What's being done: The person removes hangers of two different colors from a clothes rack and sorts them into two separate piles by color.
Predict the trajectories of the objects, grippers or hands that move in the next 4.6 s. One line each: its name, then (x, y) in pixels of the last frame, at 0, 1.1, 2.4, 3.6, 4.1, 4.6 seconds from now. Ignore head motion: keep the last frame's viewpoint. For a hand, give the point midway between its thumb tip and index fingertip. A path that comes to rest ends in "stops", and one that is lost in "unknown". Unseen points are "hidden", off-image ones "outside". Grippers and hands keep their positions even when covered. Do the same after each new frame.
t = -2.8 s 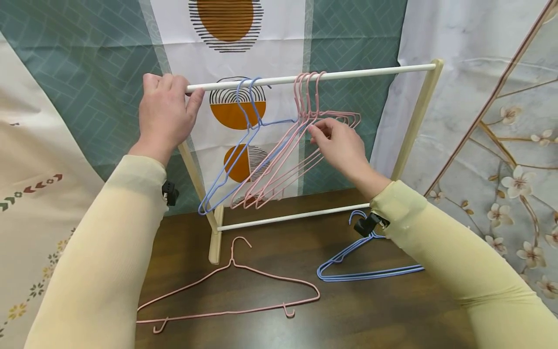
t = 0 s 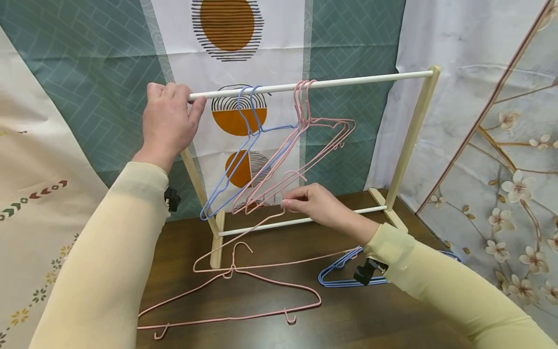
pink wire hanger: (284, 239) (242, 292) (235, 295) stops
right hand: (279, 207) (239, 254) (236, 260) (308, 147) (308, 115) (303, 119)

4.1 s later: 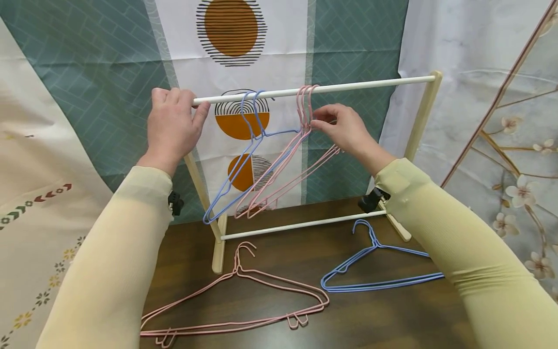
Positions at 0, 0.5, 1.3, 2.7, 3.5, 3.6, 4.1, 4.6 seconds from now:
pink wire hanger: (305, 158) (305, 157) (311, 153) (323, 191) (314, 226) (306, 238) (263, 287) (237, 297)
right hand: (310, 119) (306, 123) (312, 114) (327, 156) (317, 192) (307, 204) (264, 249) (232, 263)

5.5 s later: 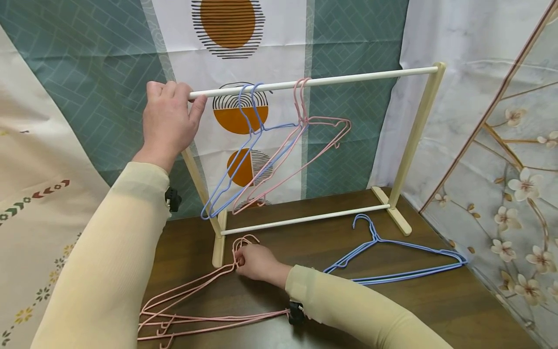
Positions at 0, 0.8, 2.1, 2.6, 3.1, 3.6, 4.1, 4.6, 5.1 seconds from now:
pink wire hanger: (298, 155) (298, 155) (298, 155) (298, 155) (286, 158) (280, 158) (283, 155) (284, 151) (302, 172)
wooden clothes rack with white rails: (314, 81) (312, 82) (297, 83) stops
left hand: (191, 98) (191, 97) (172, 100) (163, 100) (172, 98) (173, 95) (171, 98) (168, 101) (167, 102)
right hand: (235, 268) (244, 272) (258, 218) (281, 165) (284, 125) (278, 121) (281, 119) (283, 111) (293, 132)

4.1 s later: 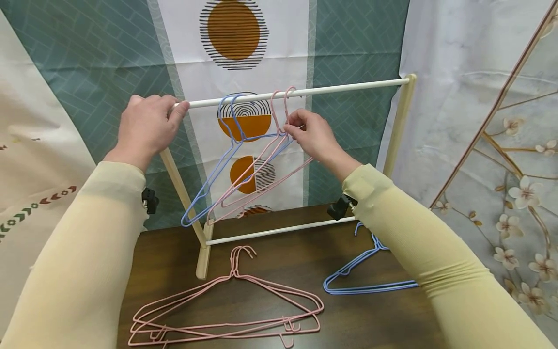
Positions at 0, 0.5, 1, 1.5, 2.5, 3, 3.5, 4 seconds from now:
pink wire hanger: (286, 159) (287, 155) (299, 172) (305, 209) (255, 291) (236, 300) (235, 301) (233, 305)
right hand: (284, 126) (286, 119) (295, 139) (299, 181) (251, 253) (230, 261) (230, 268) (233, 274)

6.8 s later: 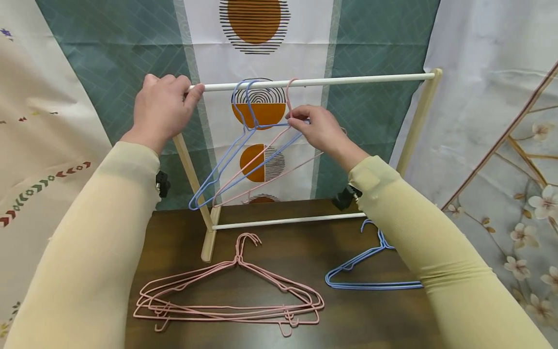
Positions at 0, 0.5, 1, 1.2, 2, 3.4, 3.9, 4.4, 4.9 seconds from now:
pink wire hanger: (288, 152) (290, 151) (289, 146) (287, 146) (291, 178) (251, 277) (236, 287) stops
right hand: (285, 120) (287, 120) (289, 113) (289, 113) (292, 150) (250, 242) (231, 252) (233, 256) (234, 255)

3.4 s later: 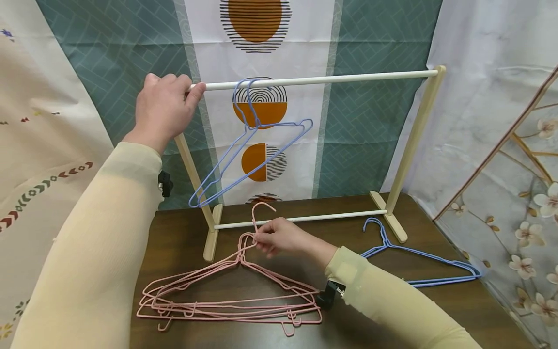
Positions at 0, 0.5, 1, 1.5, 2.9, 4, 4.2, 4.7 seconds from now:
pink wire hanger: (253, 277) (238, 287) stops
right hand: (252, 242) (233, 252) (235, 256) (236, 255) (250, 260) (257, 171) (263, 147) (260, 123)

